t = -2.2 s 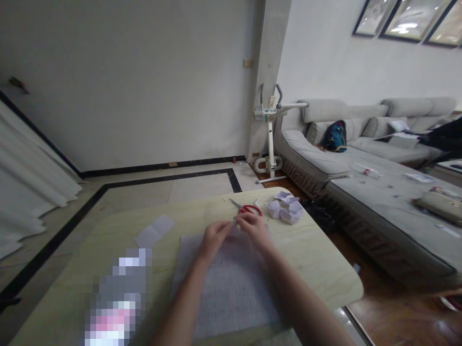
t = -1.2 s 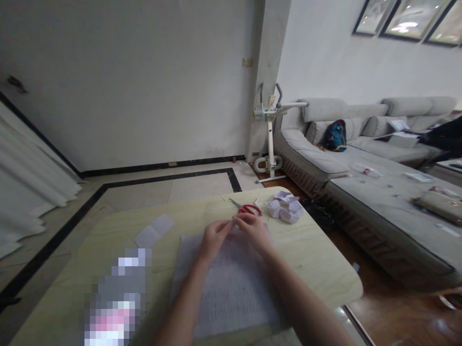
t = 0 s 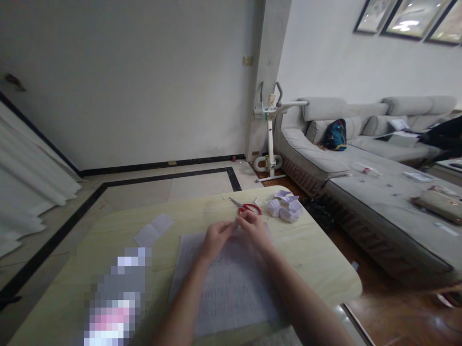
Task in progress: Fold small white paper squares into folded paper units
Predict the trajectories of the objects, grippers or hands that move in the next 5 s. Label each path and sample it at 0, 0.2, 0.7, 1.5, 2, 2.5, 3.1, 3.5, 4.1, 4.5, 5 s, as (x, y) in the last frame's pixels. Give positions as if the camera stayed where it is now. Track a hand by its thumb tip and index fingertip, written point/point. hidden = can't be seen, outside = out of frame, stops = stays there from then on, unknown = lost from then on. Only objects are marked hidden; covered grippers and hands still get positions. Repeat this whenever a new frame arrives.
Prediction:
left hand: (237, 225)/(240, 226) (235, 223)/(237, 224) (234, 225)/(238, 226) (231, 224)/(234, 226) (232, 224)/(234, 226) (231, 223)/(232, 227) (228, 221)/(230, 226) (228, 221)/(228, 221) (229, 221)/(229, 222) (228, 220)/(228, 220) (229, 220)/(232, 220)
right hand: (238, 218)/(240, 223) (236, 219)/(235, 223) (236, 219)/(237, 225) (236, 217)/(236, 223) (234, 220)/(236, 225) (234, 218)/(238, 226) (232, 220)/(234, 227) (233, 220)/(237, 227) (234, 219)/(236, 224) (233, 220)/(234, 224) (233, 220)/(230, 222)

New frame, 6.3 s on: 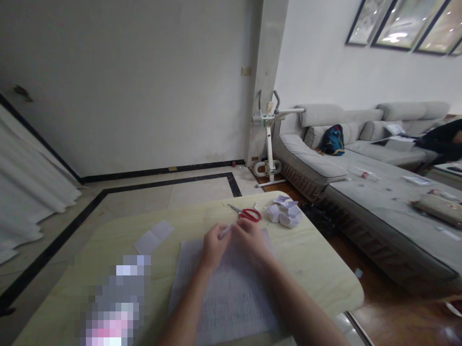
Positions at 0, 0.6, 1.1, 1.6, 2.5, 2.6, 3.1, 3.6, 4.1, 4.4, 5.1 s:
left hand: (232, 230)/(231, 229) (232, 230)/(232, 232) (232, 229)/(232, 233) (231, 229)/(232, 234) (234, 231)/(234, 233) (233, 230)/(233, 234) (227, 226)/(227, 231) stops
right hand: (234, 226)/(235, 230) (232, 225)/(233, 231) (235, 224)/(234, 229) (235, 223)/(235, 230) (235, 225)/(236, 231) (235, 225)/(236, 231) (234, 224)/(231, 223) (231, 231)/(232, 221) (228, 237)/(228, 226) (229, 233)/(228, 231) (231, 227)/(232, 217)

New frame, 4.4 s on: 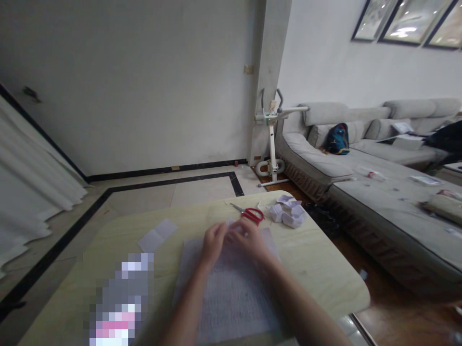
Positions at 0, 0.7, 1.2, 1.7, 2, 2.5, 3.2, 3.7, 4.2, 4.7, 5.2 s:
right hand: (232, 232)/(231, 230) (234, 227)/(235, 217) (237, 222)/(236, 225) (235, 225)/(234, 229) (236, 225)/(234, 229) (237, 224)/(236, 231) (237, 224)/(239, 235) (236, 227)/(236, 233) (235, 229)/(240, 235) (235, 228)/(235, 233) (236, 225)/(236, 235)

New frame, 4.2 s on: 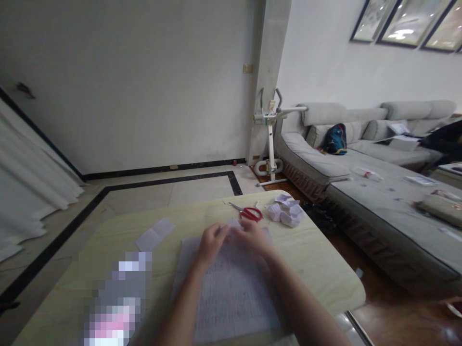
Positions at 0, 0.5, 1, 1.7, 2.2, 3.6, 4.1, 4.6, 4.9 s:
small white folded paper: (232, 227) (233, 226) (231, 223) (228, 224) (233, 223) (232, 225) (234, 226) (224, 224) (222, 225)

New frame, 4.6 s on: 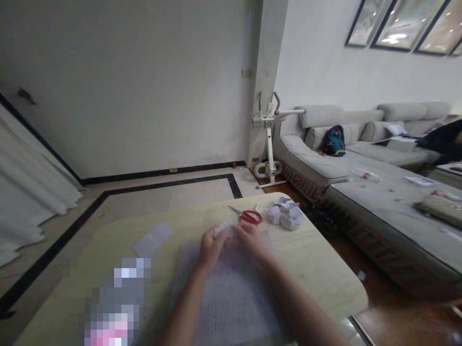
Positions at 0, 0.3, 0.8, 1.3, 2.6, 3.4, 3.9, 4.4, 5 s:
small white folded paper: (224, 229) (222, 229) (229, 229) (228, 229) (228, 229) (227, 230) (231, 233) stops
left hand: (229, 230)/(228, 235) (226, 230)/(226, 235) (224, 227)/(225, 241) (222, 227)/(222, 240) (228, 230)/(226, 225) (228, 230)/(229, 230) (227, 227)/(225, 239) (229, 229)/(228, 240) (228, 229)/(230, 239)
right hand: (234, 226)/(235, 236) (234, 227)/(236, 236) (232, 230)/(232, 237) (235, 227)/(235, 237) (236, 227)/(238, 217) (236, 225)/(236, 233) stops

